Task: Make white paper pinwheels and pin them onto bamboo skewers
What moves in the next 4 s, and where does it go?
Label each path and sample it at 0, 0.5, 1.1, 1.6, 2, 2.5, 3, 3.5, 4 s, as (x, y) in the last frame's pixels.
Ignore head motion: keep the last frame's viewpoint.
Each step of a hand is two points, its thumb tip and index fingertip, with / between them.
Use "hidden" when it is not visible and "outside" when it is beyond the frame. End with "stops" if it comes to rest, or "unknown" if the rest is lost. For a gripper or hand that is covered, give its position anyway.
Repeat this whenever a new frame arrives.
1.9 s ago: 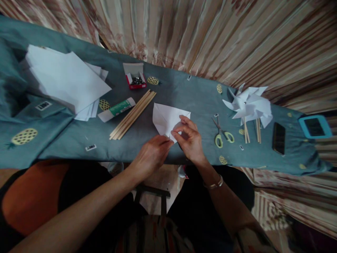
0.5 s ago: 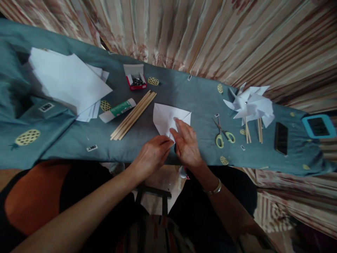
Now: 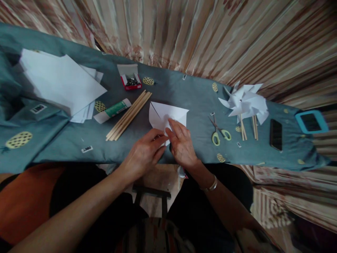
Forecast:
white paper pinwheel: (166, 122) (165, 126) (169, 124) (168, 127) (173, 130) (169, 130) (166, 127) (165, 126) (163, 124)
left hand: (163, 145)/(170, 140) (153, 120)/(158, 114) (161, 112)/(166, 104) (156, 113)/(161, 106) (171, 146)/(175, 142) (156, 153)/(162, 150) (162, 148)/(162, 146) (160, 146)/(159, 147) (161, 148)/(163, 142)
right hand: (170, 137)/(162, 130) (172, 136)/(162, 130) (183, 128)/(174, 117) (180, 120)/(179, 106) (190, 138)/(189, 129) (194, 138)/(190, 128) (184, 143)/(174, 134) (179, 145)/(172, 138) (169, 135)/(167, 135)

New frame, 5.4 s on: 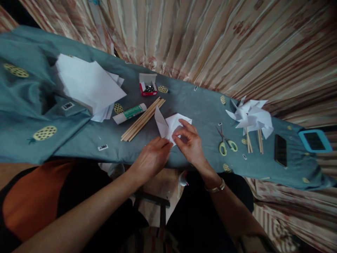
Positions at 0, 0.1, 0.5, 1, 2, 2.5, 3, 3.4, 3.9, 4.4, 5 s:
white paper pinwheel: (171, 128) (170, 128) (170, 127) (169, 128) (169, 128) (170, 128) (170, 129) (172, 130) (175, 128) (176, 129) (177, 133)
left hand: (168, 151)/(171, 151) (168, 151)/(171, 151) (168, 150)/(171, 151) (168, 150)/(171, 149) (167, 150)/(172, 150) (162, 144)/(168, 141) (162, 120)/(167, 113) (173, 111)/(177, 105) (171, 111)/(176, 104) (172, 113)/(177, 105) (170, 120)/(173, 113)
right hand: (174, 136)/(173, 137) (174, 136)/(173, 137) (174, 136)/(173, 137) (174, 136)/(170, 133) (179, 142)/(167, 133) (176, 140)/(166, 132) (178, 140)/(167, 132) (178, 142)/(168, 132) (182, 141)/(173, 129) (182, 142)/(174, 129) (189, 125)/(188, 112)

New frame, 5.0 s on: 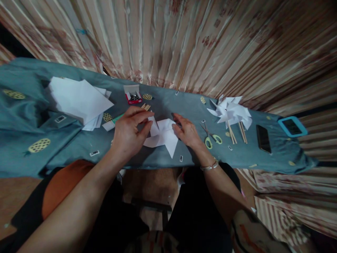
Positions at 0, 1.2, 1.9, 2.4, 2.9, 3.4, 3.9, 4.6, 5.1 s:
white paper pinwheel: (162, 133) (173, 140) (170, 139) stops
right hand: (174, 125)/(172, 114) (191, 158)/(183, 147) (178, 148)/(176, 149) (176, 143)/(175, 141) (178, 147)/(170, 144) (177, 147)/(170, 145) (177, 147)/(171, 143) stops

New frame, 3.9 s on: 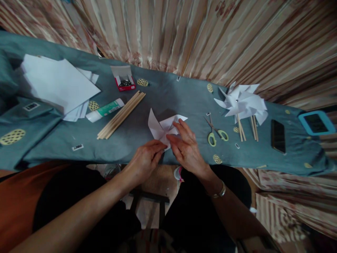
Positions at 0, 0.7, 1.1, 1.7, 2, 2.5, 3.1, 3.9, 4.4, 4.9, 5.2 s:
left hand: (162, 150)/(170, 150) (163, 150)/(170, 150) (163, 151)/(170, 150) (163, 151)/(170, 150) (161, 154)/(168, 150) (146, 143)/(153, 141) (137, 136)/(140, 132) (150, 127)/(154, 123) (152, 124)/(163, 123) (169, 132)/(163, 130) (171, 134)/(163, 130)
right hand: (173, 143)/(167, 139) (173, 142)/(163, 136) (173, 141)/(165, 136) (172, 141)/(164, 136) (172, 140)/(163, 135) (171, 141)/(163, 136) (168, 146)/(162, 135) (171, 139)/(163, 134) (171, 139)/(164, 131) (162, 150)/(160, 131) (162, 151)/(162, 132)

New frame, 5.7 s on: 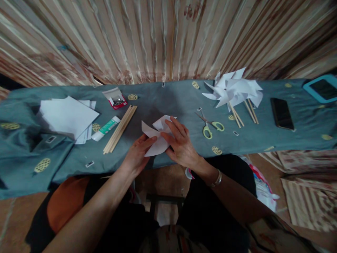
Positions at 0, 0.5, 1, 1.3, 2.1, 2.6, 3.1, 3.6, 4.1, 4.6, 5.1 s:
white paper pinwheel: (160, 134) (157, 134) (159, 135) (161, 134) (165, 133) stops
left hand: (159, 137)/(159, 133) (161, 136)/(159, 133) (160, 138)/(158, 134) (161, 138)/(158, 131) (167, 137)/(162, 129) (165, 136)/(162, 129) (167, 135)/(163, 128) stops
right hand: (166, 144)/(160, 136) (160, 154)/(156, 136) (165, 146)/(163, 130) (170, 132)/(170, 125) (164, 134)/(167, 127) (164, 135)/(166, 132) (165, 134)/(167, 132) (165, 134)/(167, 131) (165, 134)/(169, 130) stops

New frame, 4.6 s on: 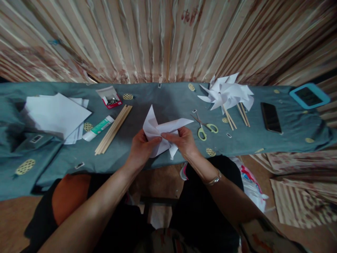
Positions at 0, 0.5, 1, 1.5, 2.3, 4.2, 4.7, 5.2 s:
white paper pinwheel: (161, 134) (161, 134) (161, 134) (161, 134) (159, 132) hidden outside (2, 83)
right hand: (161, 134)/(165, 130) (162, 134)/(166, 129) (162, 134)/(167, 129) (161, 135)/(165, 129) (161, 134)/(164, 126) (112, 99)/(108, 98) unknown

